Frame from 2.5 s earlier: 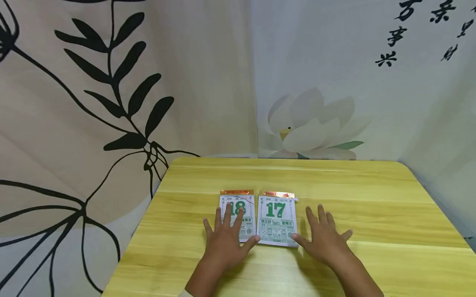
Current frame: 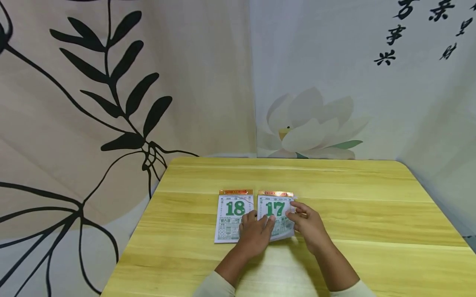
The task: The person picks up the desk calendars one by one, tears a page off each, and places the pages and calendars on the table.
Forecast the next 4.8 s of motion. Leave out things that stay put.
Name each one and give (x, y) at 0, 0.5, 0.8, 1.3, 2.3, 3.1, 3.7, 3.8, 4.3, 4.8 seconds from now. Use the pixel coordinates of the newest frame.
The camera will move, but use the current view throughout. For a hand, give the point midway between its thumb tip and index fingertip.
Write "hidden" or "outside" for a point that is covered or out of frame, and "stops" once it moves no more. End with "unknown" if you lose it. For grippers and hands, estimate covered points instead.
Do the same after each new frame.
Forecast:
tear-off desk calendar with gold binding: (277, 217) (277, 215) (279, 212) (278, 213) (272, 215) (271, 204) (275, 205) stops
green 17 calendar page: (277, 218) (277, 217) (279, 214) (278, 215) (273, 217) (272, 206) (276, 203) stops
left hand: (265, 215) (266, 214) (262, 216) (248, 194) (243, 191) (239, 186) (241, 188) stops
right hand: (283, 207) (282, 214) (285, 211) (286, 212) (282, 219) (275, 220) (280, 217) (284, 215) (281, 213) (269, 225)

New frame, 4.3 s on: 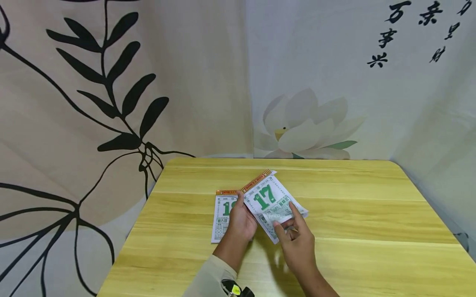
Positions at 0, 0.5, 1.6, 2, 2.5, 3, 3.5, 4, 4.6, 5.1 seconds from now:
tear-off desk calendar with gold binding: (272, 206) (272, 207) (271, 206) (272, 207) (271, 210) (272, 213) (272, 216) (269, 214) (282, 218) (290, 219)
green 17 calendar page: (274, 204) (274, 205) (274, 202) (274, 203) (273, 200) (275, 197) (291, 192) (328, 174) (328, 187) (330, 193)
left hand: (240, 188) (241, 188) (240, 186) (241, 185) (242, 187) (243, 189) (243, 190) (239, 188) (254, 190) (271, 195)
right hand: (277, 213) (265, 225) (269, 211) (271, 210) (272, 209) (284, 197) (309, 184) (341, 180) (346, 184) (343, 189)

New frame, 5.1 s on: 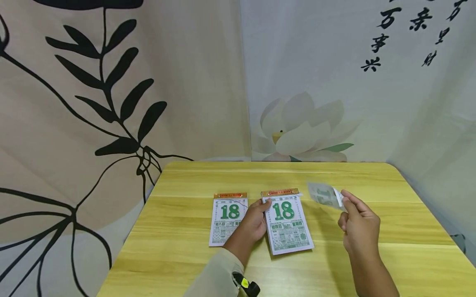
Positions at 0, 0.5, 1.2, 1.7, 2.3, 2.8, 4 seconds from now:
tear-off desk calendar with gold binding: (287, 222) (292, 221) (298, 218) (301, 219) stops
green 17 calendar page: (326, 196) (325, 205) (336, 210) (343, 216) stops
left hand: (269, 198) (275, 200) (280, 202) (288, 201) (280, 199) (252, 188) (219, 194)
right hand: (339, 192) (331, 200) (326, 215) (326, 222) (322, 223) (311, 221) (260, 224)

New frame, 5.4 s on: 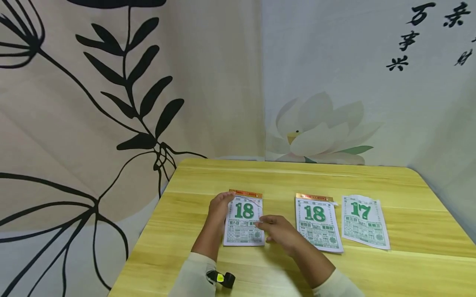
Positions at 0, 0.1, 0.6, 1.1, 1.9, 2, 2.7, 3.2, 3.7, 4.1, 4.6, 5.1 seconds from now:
tear-off desk calendar with gold binding: (244, 218) (245, 220) (246, 221) (247, 220) (253, 210) (253, 209) (252, 198) (252, 197) (257, 200) (260, 205) (258, 203) (254, 202)
green 18 calendar page: (244, 219) (245, 221) (246, 222) (247, 222) (254, 212) (254, 210) (254, 200) (254, 198) (258, 199) (258, 195) (261, 200) (258, 200)
left hand: (230, 193) (229, 193) (231, 193) (228, 189) (226, 185) (225, 184) (219, 185) (220, 187) (227, 190) (230, 190) (226, 188) (225, 184)
right hand: (253, 221) (253, 221) (254, 220) (254, 220) (255, 217) (257, 216) (256, 219) (254, 215) (257, 210) (267, 201) (256, 208) (252, 219)

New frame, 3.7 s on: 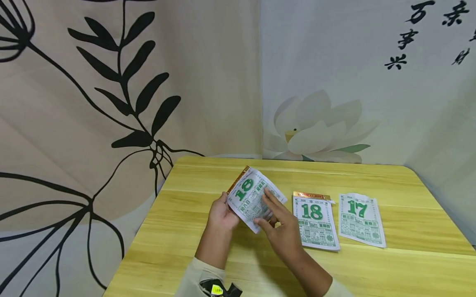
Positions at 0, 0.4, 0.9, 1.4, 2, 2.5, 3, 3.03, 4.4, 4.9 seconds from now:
tear-off desk calendar with gold binding: (254, 199) (257, 204) (256, 201) (252, 201) (250, 200) (248, 201) (248, 202) (248, 202) (237, 207) (234, 211)
green 18 calendar page: (256, 197) (256, 194) (259, 199) (255, 199) (255, 196) (253, 195) (253, 193) (253, 193) (288, 176) (287, 199)
left hand: (224, 189) (227, 188) (223, 186) (222, 182) (224, 181) (223, 182) (223, 182) (223, 182) (211, 183) (214, 183)
right hand: (255, 208) (265, 199) (253, 206) (250, 217) (255, 210) (255, 209) (260, 206) (260, 206) (289, 190) (271, 203)

